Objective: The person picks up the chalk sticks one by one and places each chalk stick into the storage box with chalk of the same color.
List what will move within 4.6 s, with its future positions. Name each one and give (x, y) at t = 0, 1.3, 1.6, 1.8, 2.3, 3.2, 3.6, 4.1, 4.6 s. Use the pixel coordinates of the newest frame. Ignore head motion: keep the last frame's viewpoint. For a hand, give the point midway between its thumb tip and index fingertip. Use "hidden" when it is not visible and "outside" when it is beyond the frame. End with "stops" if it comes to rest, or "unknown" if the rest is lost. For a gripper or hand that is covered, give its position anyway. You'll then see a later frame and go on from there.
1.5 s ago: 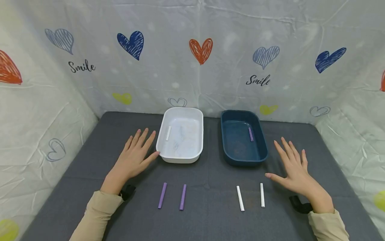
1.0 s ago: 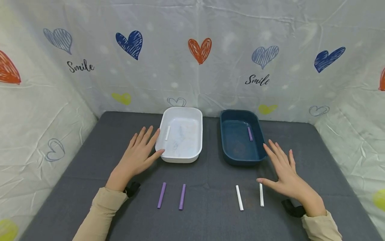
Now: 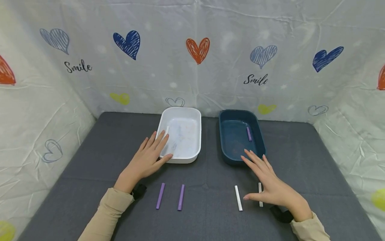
white chalk stick: (238, 198) (238, 198) (238, 198) (238, 198) (238, 198) (238, 197) (237, 198) (235, 194) (232, 188)
right hand: (230, 175) (218, 190) (218, 193) (218, 194) (219, 196) (221, 196) (219, 195) (219, 192) (216, 185)

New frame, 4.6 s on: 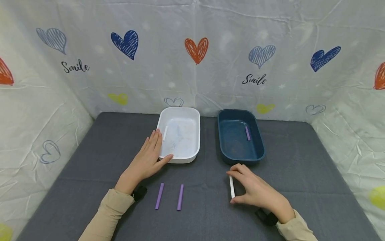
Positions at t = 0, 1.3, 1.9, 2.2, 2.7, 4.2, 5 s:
white chalk stick: (232, 187) (222, 170) (215, 166) (212, 164) (206, 162) (189, 146) (185, 140)
right hand: (215, 185) (207, 168) (201, 164) (197, 163) (192, 160) (176, 145) (172, 140)

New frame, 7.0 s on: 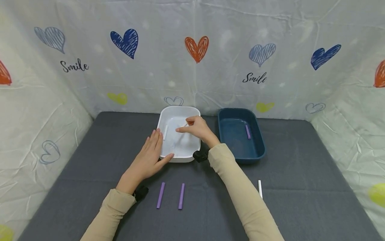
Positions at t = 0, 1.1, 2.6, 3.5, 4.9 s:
white chalk stick: (184, 126) hidden hidden hidden (176, 133)
right hand: (171, 125) (169, 122) (165, 135) (163, 134) (160, 121)

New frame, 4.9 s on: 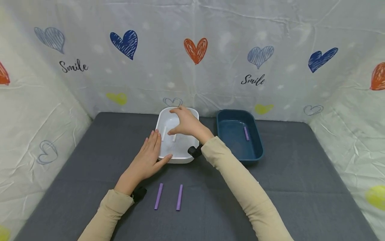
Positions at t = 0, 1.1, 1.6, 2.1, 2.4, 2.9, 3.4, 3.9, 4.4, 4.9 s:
right hand: (159, 122) (179, 127) (197, 132) (217, 134) (227, 139) (240, 152) (248, 164) (248, 173) (245, 183) (244, 188)

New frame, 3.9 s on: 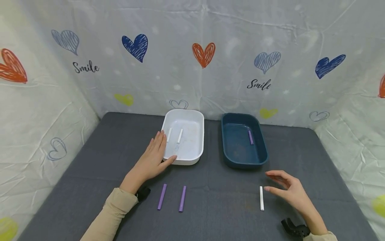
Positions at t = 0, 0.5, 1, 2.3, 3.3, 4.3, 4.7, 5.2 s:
white chalk stick: (262, 198) (262, 198) (262, 198) (262, 198) (261, 197) (253, 194) (247, 192) (241, 190)
right hand: (252, 177) (250, 187) (248, 191) (245, 191) (244, 191) (237, 189) (231, 187) (226, 186)

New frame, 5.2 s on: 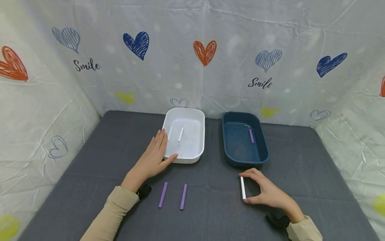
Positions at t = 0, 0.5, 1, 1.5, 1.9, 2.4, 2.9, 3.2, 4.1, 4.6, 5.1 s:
white chalk stick: (243, 187) (236, 185) (229, 184) (224, 180) (219, 175) (215, 165) (212, 157) (210, 153) (201, 144) (197, 142) (197, 139)
right hand: (227, 185) (221, 183) (215, 180) (209, 177) (205, 172) (201, 163) (199, 156) (197, 151) (189, 142) (185, 140) (184, 138)

